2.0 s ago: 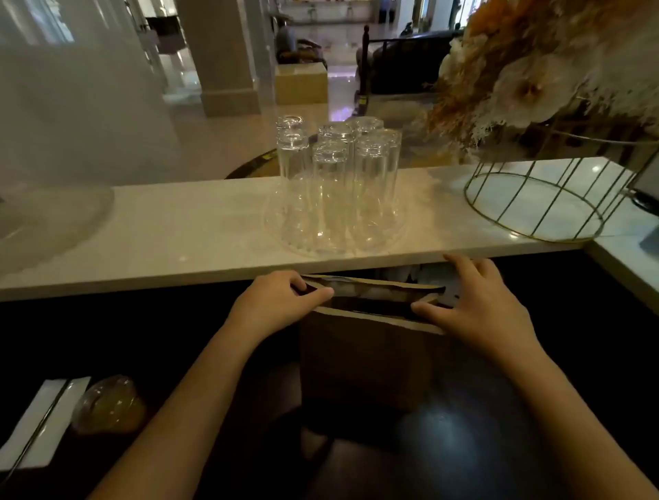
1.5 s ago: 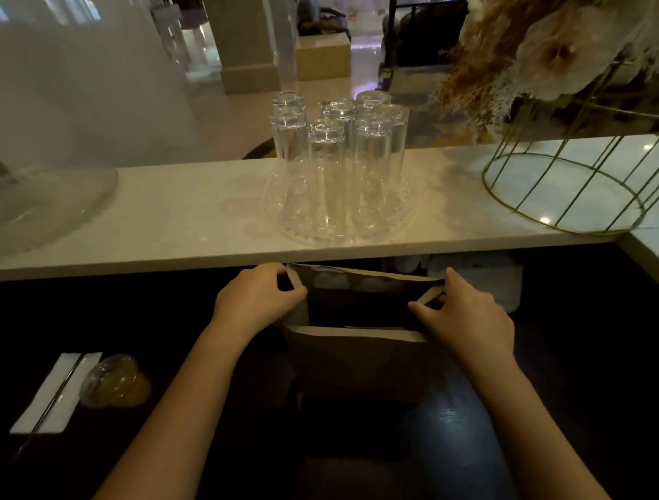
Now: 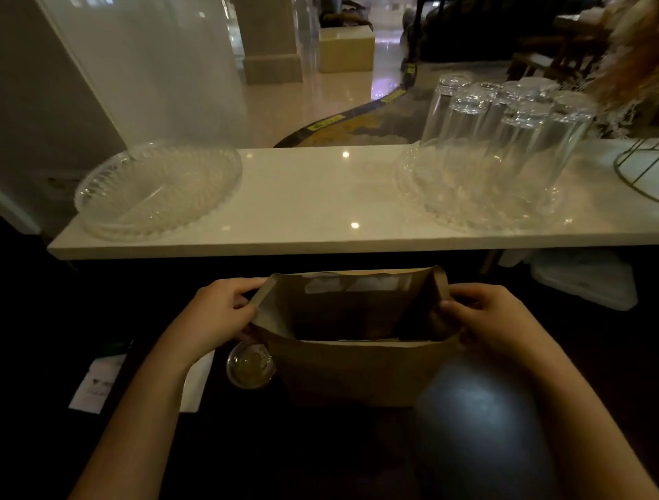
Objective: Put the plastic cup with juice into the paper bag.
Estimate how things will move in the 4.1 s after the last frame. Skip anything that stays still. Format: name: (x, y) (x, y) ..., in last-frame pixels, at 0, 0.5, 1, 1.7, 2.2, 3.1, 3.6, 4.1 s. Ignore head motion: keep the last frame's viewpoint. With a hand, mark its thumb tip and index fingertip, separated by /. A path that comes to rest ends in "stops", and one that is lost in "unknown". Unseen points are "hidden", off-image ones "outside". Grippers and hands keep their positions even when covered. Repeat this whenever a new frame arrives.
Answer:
brown paper bag: (355, 338) (349, 338) (336, 343) (344, 343) (344, 342) (316, 364) (322, 359) (314, 358)
plastic cup with juice: (250, 365) (250, 365) (250, 365) (256, 367) (197, 336) (326, 333) (331, 346) hidden
left hand: (256, 305)/(282, 274) (260, 306)/(277, 276) (246, 305)/(251, 280) (251, 388)/(267, 335) (197, 353)/(203, 299) (326, 366)/(350, 293) (323, 351)/(336, 330) (316, 356)/(317, 351)
right hand: (441, 303)/(427, 290) (448, 301)/(437, 293) (436, 311)/(411, 300) (433, 307)/(412, 292) (431, 305)/(410, 292) (403, 317)/(387, 317) stops

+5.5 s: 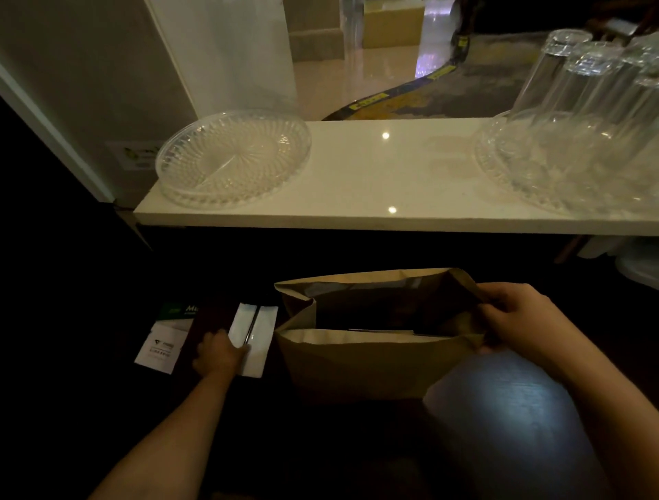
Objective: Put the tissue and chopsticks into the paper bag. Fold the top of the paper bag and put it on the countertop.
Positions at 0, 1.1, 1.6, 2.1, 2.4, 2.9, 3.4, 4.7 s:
brown paper bag: (373, 338) (374, 356) (380, 339) (381, 340) (375, 343) (365, 347) (362, 336) (368, 349)
white tissue and chopsticks: (251, 339) (439, 298) (366, 315) hidden hidden hidden hidden hidden
left hand: (250, 347)/(226, 341) (414, 297)/(418, 296) (351, 325)/(342, 320) (375, 311)/(389, 293) (274, 306)/(270, 278) (319, 364)/(309, 338) (319, 339)/(288, 297) (296, 291)/(300, 296)
right hand: (474, 303)/(451, 299) (470, 315)/(460, 312) (469, 307)/(445, 293) (463, 306)/(447, 291) (457, 301)/(444, 287) (419, 398)/(417, 359) (408, 348)/(423, 317) (440, 291)/(437, 291)

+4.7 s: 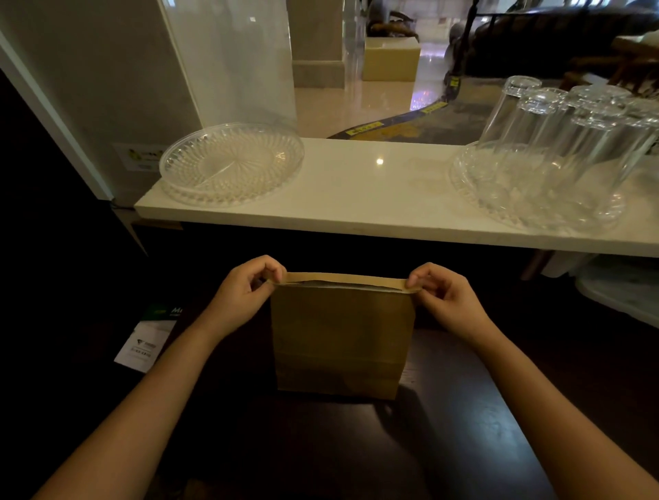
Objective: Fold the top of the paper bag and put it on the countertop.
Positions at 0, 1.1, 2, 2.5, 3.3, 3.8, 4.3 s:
brown paper bag: (341, 335) (342, 343) (346, 343) (345, 337) (396, 115) (393, 120) (390, 125)
left hand: (280, 280)/(283, 283) (346, 288)/(347, 291) (291, 313)/(286, 297) (289, 327)/(281, 297) (311, 75)/(313, 47) (336, 91)/(329, 69) (337, 95)/(328, 74)
right hand: (408, 287)/(405, 285) (397, 295)/(399, 301) (416, 313)/(417, 304) (409, 326)/(406, 309) (490, 71)/(500, 44) (469, 98)/(466, 87) (461, 101)/(462, 89)

